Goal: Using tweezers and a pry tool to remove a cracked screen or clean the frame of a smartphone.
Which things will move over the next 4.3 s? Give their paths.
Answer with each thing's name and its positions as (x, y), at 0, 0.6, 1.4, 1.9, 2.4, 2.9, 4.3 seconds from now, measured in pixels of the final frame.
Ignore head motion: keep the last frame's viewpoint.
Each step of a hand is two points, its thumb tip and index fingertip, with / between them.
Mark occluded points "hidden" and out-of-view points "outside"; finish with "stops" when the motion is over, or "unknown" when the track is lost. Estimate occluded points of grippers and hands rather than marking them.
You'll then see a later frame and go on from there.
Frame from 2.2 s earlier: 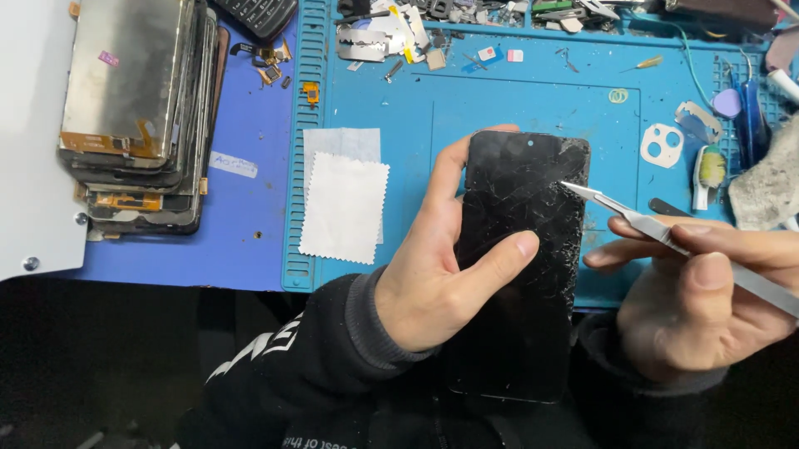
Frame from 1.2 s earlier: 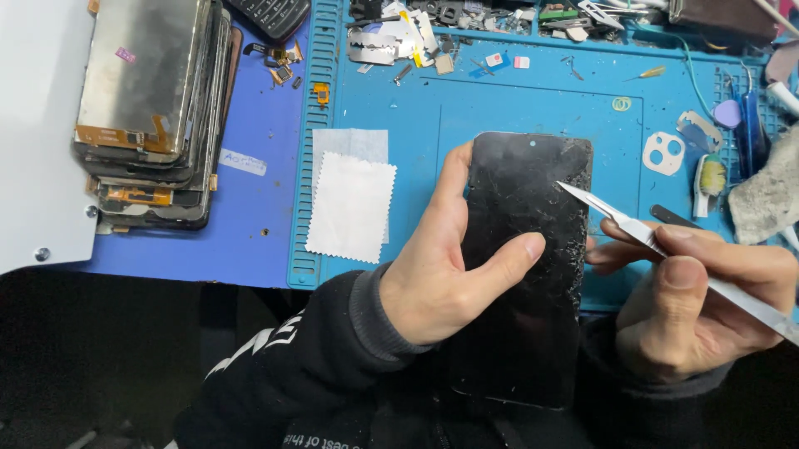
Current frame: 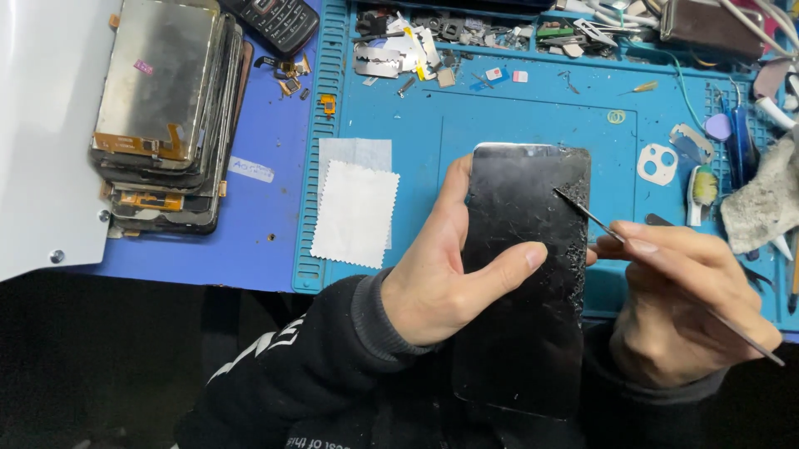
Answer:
metal scalpel: (664, 272) (691, 286) (677, 287) (647, 252) (620, 246) (628, 245) (725, 277)
left hand: (536, 252)/(526, 170) (543, 266)/(515, 168) (538, 250)/(528, 161) (540, 250)/(527, 150) (539, 251)/(532, 157) (541, 251)/(535, 151) (540, 246)/(531, 149)
right hand: (632, 248)/(635, 238) (660, 260)/(657, 245) (656, 271)/(657, 249) (613, 223)/(624, 208) (589, 224)/(596, 199) (593, 225)/(596, 197) (680, 234)/(664, 217)

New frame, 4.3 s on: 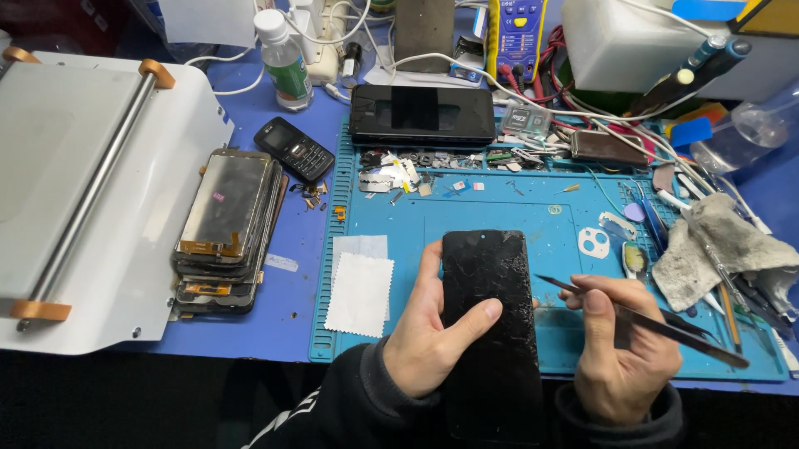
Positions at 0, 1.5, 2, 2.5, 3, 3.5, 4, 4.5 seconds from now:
metal scalpel: (639, 319) (588, 317) (572, 311) (571, 311) (650, 335) (642, 323) (635, 317) (649, 326)
right hand: (596, 290)/(586, 280) (561, 291)/(550, 259) (542, 287)/(539, 269) (541, 288)/(538, 266) (621, 312)/(575, 286) (602, 293)/(586, 286) (606, 289)/(578, 279) (632, 302)/(591, 279)

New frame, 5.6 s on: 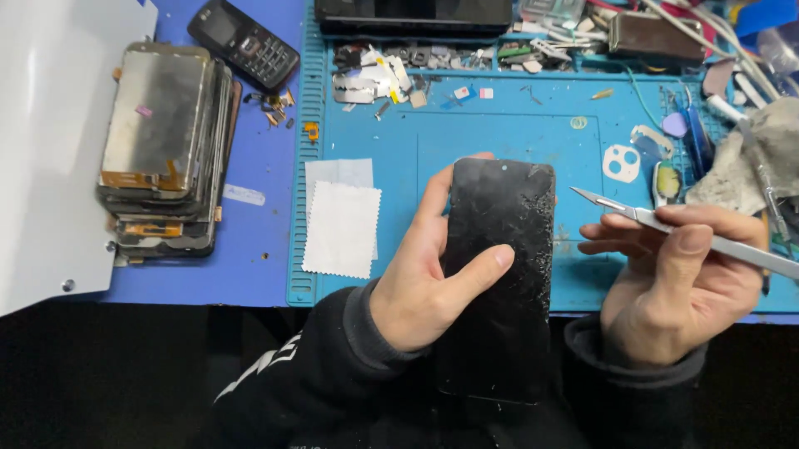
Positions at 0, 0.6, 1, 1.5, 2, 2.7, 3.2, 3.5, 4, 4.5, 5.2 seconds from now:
metal scalpel: (693, 234) (662, 226) (674, 218) (652, 229) (647, 247) (641, 234) (640, 233) (645, 235) (651, 236) (663, 247) (669, 239)
left hand: (506, 255)/(493, 161) (511, 254)/(490, 159) (511, 253)/(489, 155) (509, 254)/(489, 158) (507, 253)/(489, 167) (512, 260)/(492, 174) (511, 265)/(499, 172) (513, 260)/(493, 174) (511, 257)/(494, 171) (519, 262)/(507, 170) (524, 279)/(524, 180)
right hand: (694, 231)/(667, 228) (693, 232)/(648, 228) (696, 221)/(680, 210) (692, 242)/(644, 238) (667, 250)/(649, 234) (658, 232)/(641, 232) (655, 229)/(637, 234) (663, 229)/(643, 232) (669, 236)/(651, 222) (670, 233)/(646, 238) (688, 226)/(646, 229)

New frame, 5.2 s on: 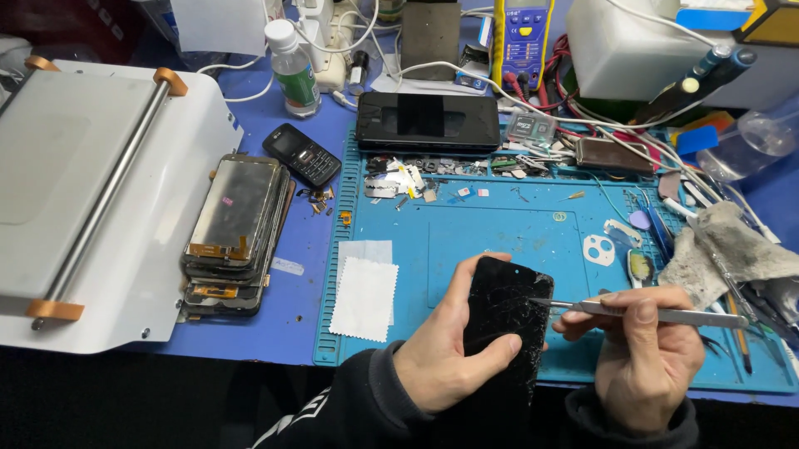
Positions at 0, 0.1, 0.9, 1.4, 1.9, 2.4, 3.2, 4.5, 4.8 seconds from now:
black smartphone with cracked screen: (499, 355) (500, 356) (493, 346) (492, 345) (492, 340) (495, 338) (492, 342) (495, 335) (496, 333)
metal scalpel: (637, 312) (639, 310) (632, 299) (626, 301) (633, 308) (626, 321) (623, 310) (619, 315) (620, 319)
left hand: (516, 343)/(512, 261) (515, 345)/(514, 265) (510, 334)/(506, 255) (507, 331)/(503, 255) (505, 319)/(496, 249) (506, 321)/(491, 252) (506, 326)/(493, 262) (505, 318)/(485, 247) (506, 317)/(486, 246)
right hand: (649, 301)/(618, 303) (652, 299)/(617, 302) (642, 290)/(614, 304) (642, 299)/(617, 306) (646, 308)/(625, 304) (627, 318)/(617, 315) (636, 310)/(614, 311) (621, 314)/(612, 308) (614, 320)/(619, 308)

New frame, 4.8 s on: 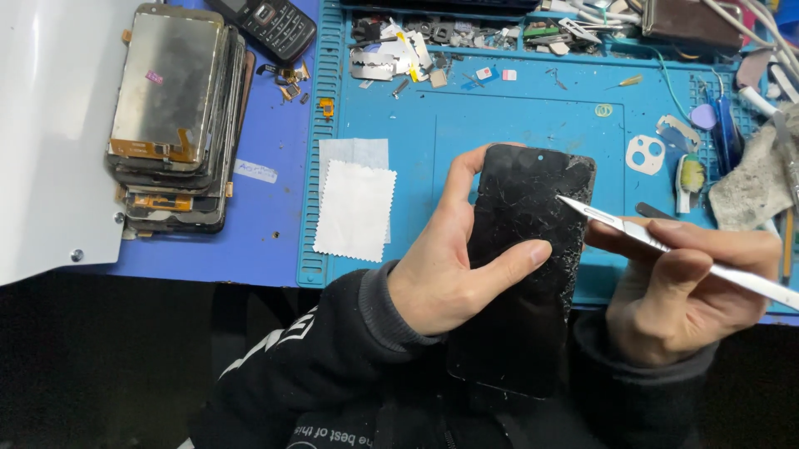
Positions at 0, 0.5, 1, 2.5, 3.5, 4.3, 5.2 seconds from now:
metal scalpel: (684, 256) (685, 267) (689, 271) (705, 256) (668, 248) (676, 249) (687, 234)
left hand: (542, 250)/(521, 156) (549, 256)/(524, 152) (549, 263)/(537, 165) (549, 252)/(525, 149) (540, 244)/(510, 146) (545, 253)/(521, 151) (545, 255)/(527, 153)
right hand: (683, 259)/(680, 241) (662, 251)/(662, 247) (668, 255)/(663, 245) (683, 240)/(670, 223) (684, 237)/(680, 241) (684, 241)/(682, 249) (734, 239)/(695, 238)

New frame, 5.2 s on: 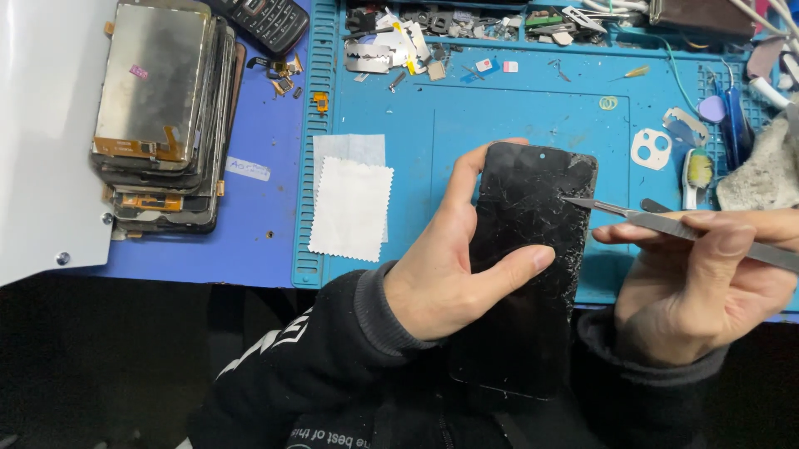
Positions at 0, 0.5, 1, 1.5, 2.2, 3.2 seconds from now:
black smartphone with cracked screen: (524, 269) (527, 260) (531, 277) (522, 274) (524, 261) (508, 237)
metal scalpel: (689, 233) (685, 224) (693, 239) (702, 242) (760, 263) (774, 206)
left hand: (545, 256)/(525, 151) (546, 255)/(521, 151) (552, 259)/(541, 156) (544, 251)/(527, 151) (536, 238)/(512, 136) (512, 212)/(474, 106)
right hand: (738, 239)/(697, 237) (718, 222)/(682, 227) (709, 242)/(679, 235) (676, 230)/(680, 224) (739, 251)/(739, 226) (741, 205)/(719, 191)

